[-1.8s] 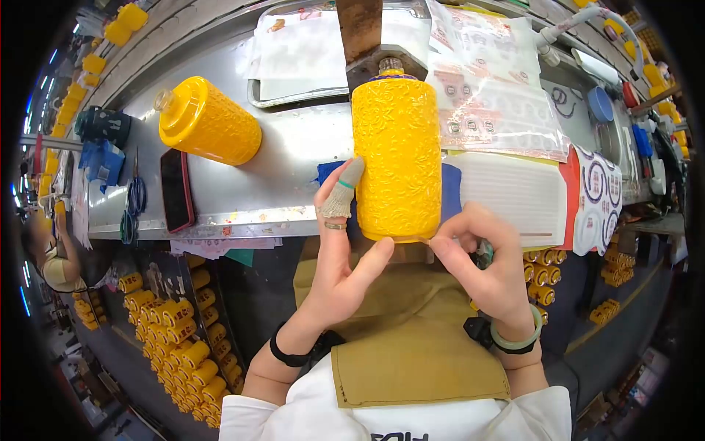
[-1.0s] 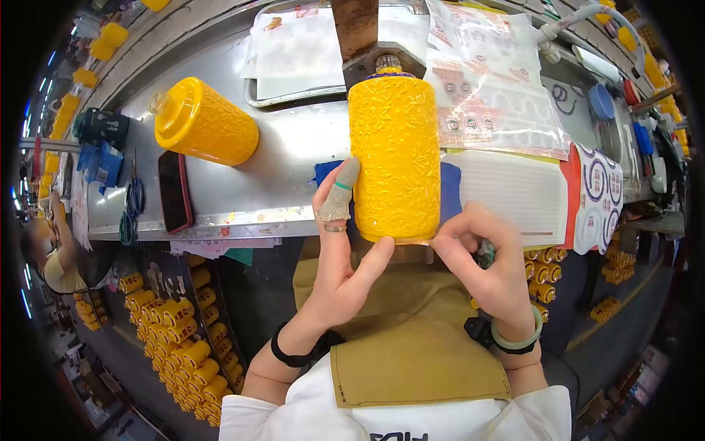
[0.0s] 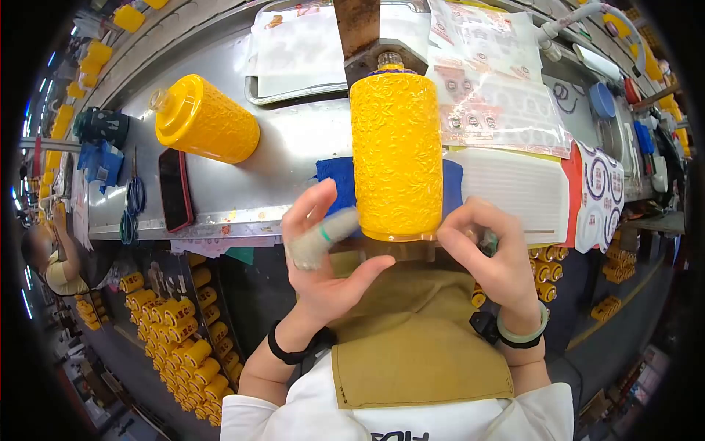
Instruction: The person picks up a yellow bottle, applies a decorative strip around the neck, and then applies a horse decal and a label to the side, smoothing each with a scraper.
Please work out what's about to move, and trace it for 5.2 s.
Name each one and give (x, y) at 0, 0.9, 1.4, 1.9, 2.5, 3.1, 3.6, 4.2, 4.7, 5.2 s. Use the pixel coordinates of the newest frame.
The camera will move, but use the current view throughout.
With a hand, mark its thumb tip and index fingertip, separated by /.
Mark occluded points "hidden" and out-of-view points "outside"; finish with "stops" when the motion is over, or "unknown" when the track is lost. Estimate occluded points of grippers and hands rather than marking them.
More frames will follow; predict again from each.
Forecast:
thin gold decorative strip: (412, 239) (431, 236) (418, 238) (419, 237) (420, 238) (420, 236) (431, 233) (428, 235) (417, 238) (409, 238)
black and green scraper: (487, 241) (496, 238) (499, 234) (493, 234) (493, 236) (491, 237) (491, 235) (490, 237) (499, 237) (484, 239)
left hand: (392, 259)/(337, 198) (384, 234)/(398, 238) (370, 233)/(364, 213) (385, 230)/(382, 213) (392, 235)/(396, 220) (392, 233)/(394, 221) (396, 241)/(410, 232) (396, 239)/(407, 235) (372, 231)/(375, 215) (383, 230)/(374, 206)

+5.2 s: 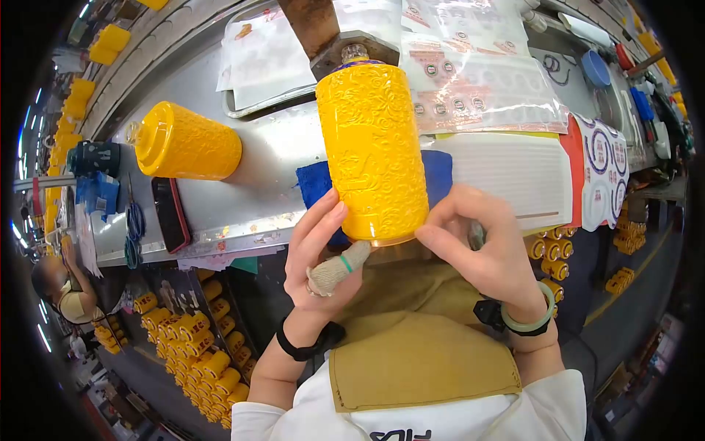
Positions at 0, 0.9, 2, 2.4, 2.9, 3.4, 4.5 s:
thin gold decorative strip: (394, 240) (398, 239) (412, 235) (407, 238) (406, 238) hidden hidden
black and green scraper: (476, 235) (491, 224) (471, 231) (500, 225) (510, 217) (496, 222) (524, 164)
left hand: (369, 233)/(352, 212) (367, 237)/(367, 231) (388, 243)/(404, 239) (387, 246)/(398, 242) (389, 242)/(390, 236) (397, 238)/(400, 241) (410, 231)/(331, 139)
right hand: (427, 235)/(432, 234) (453, 206)/(447, 210) (495, 196)/(445, 201) (541, 183)/(478, 187) (567, 179)/(496, 170) (555, 183)/(482, 172) (496, 152)/(494, 138)

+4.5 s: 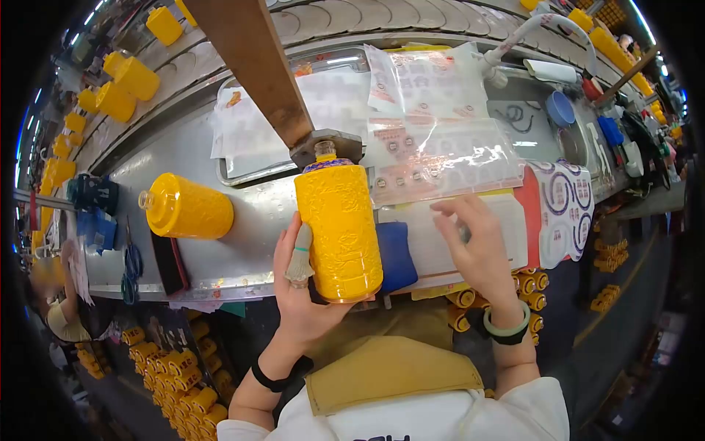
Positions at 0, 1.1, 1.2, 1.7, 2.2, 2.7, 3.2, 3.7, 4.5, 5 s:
black and green scraper: (464, 230) (528, 192) (551, 195) (498, 164) (422, 124) (337, 92) (268, 75) (454, 125) (617, 233) (580, 192)
white cover paper sheet: (312, 112) (312, 112) (312, 112) (312, 112) (312, 112) (297, 125) (288, 123) (259, 61) (611, 169) (577, 243)
left hand: (369, 288)/(305, 224) (372, 289)/(309, 220) (371, 288)/(308, 220) (367, 288)/(310, 220) (349, 300)/(302, 222) (341, 291)/(305, 225) (343, 292)/(305, 226) (345, 294)/(304, 227) (352, 285)/(306, 221) (356, 287)/(304, 222)
right hand: (439, 223)/(438, 211) (520, 187)/(517, 173) (542, 192)/(540, 180) (480, 160)/(475, 147) (303, 95)/(297, 83) (286, 102)/(279, 82) (269, 96)/(271, 84) (263, 22)/(260, 13) (631, 217)/(632, 205) (562, 254)/(563, 247)

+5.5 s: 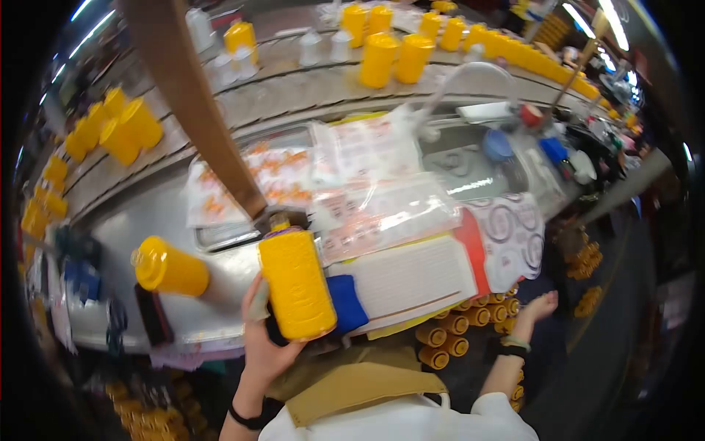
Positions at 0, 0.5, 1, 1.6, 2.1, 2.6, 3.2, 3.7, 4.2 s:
black and green scraper: (431, 186) (332, 155) (327, 190) (319, 263) (335, 254) (336, 266) stops
left hand: (312, 329)/(268, 280) (306, 331)/(266, 280) (308, 329)/(266, 276) (300, 319)/(258, 261) (281, 287)/(261, 248) (275, 281)/(260, 248) (274, 278)/(260, 249) (272, 278)/(259, 249) (291, 298)/(260, 254)
right hand: (545, 291)/(547, 288) (317, 164)/(317, 156) (294, 151)/(299, 143) (302, 275)/(281, 255) (306, 262)/(311, 247) (304, 270)/(314, 259) stops

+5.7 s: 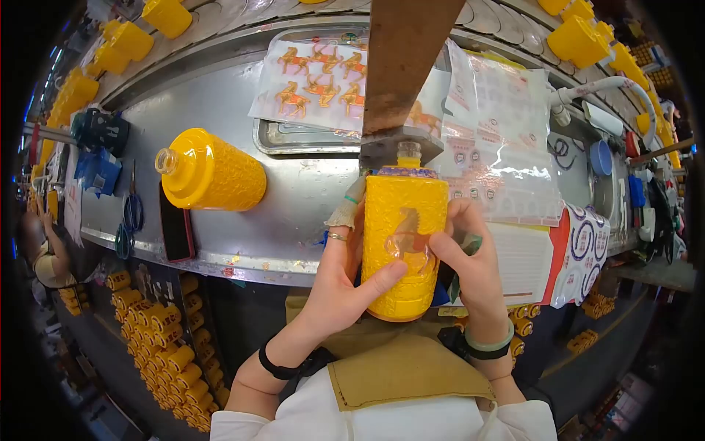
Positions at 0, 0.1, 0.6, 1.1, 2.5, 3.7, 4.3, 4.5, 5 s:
black and green scraper: (469, 243) (469, 242) (491, 196) (456, 215) (485, 225) (477, 225) (427, 230) (402, 250) (441, 228)
right hand: (428, 236)/(448, 229) (429, 236)/(449, 229) (497, 204)/(501, 179) (411, 237)/(441, 182) (493, 213)/(493, 191) (493, 212)/(476, 179) (436, 278)/(412, 276) (426, 273)/(417, 262) (435, 291)/(421, 297)

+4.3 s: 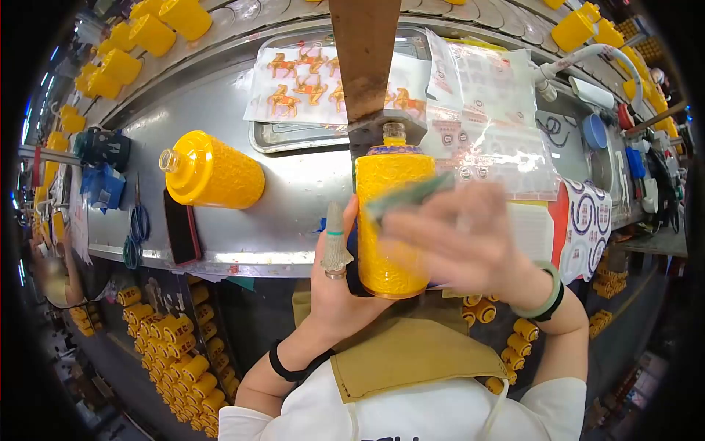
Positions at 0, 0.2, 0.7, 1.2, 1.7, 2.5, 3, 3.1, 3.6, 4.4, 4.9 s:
black and green scraper: (410, 198) (390, 221) (426, 197) (373, 312) (463, 225) (438, 232) (448, 226) (447, 226) (450, 225) (453, 182) (440, 190)
left hand: (405, 274)/(355, 196) (406, 276)/(348, 197) (403, 280)/(356, 200) (398, 285)/(353, 201) (406, 305)/(360, 201) (424, 296)/(388, 220) (422, 293)/(392, 217) (421, 289)/(383, 213) (404, 271)/(366, 204) (394, 258)/(345, 176) (384, 227)/(370, 182)
right hand: (425, 245)/(400, 243) (416, 243)/(404, 230) (427, 261)/(411, 265) (410, 308)/(399, 308) (474, 211)/(472, 192) (458, 213)/(458, 191) (462, 208)/(459, 191) (462, 208)/(459, 191) (465, 208)/(459, 189) (448, 170)/(450, 140) (397, 209)/(416, 156)

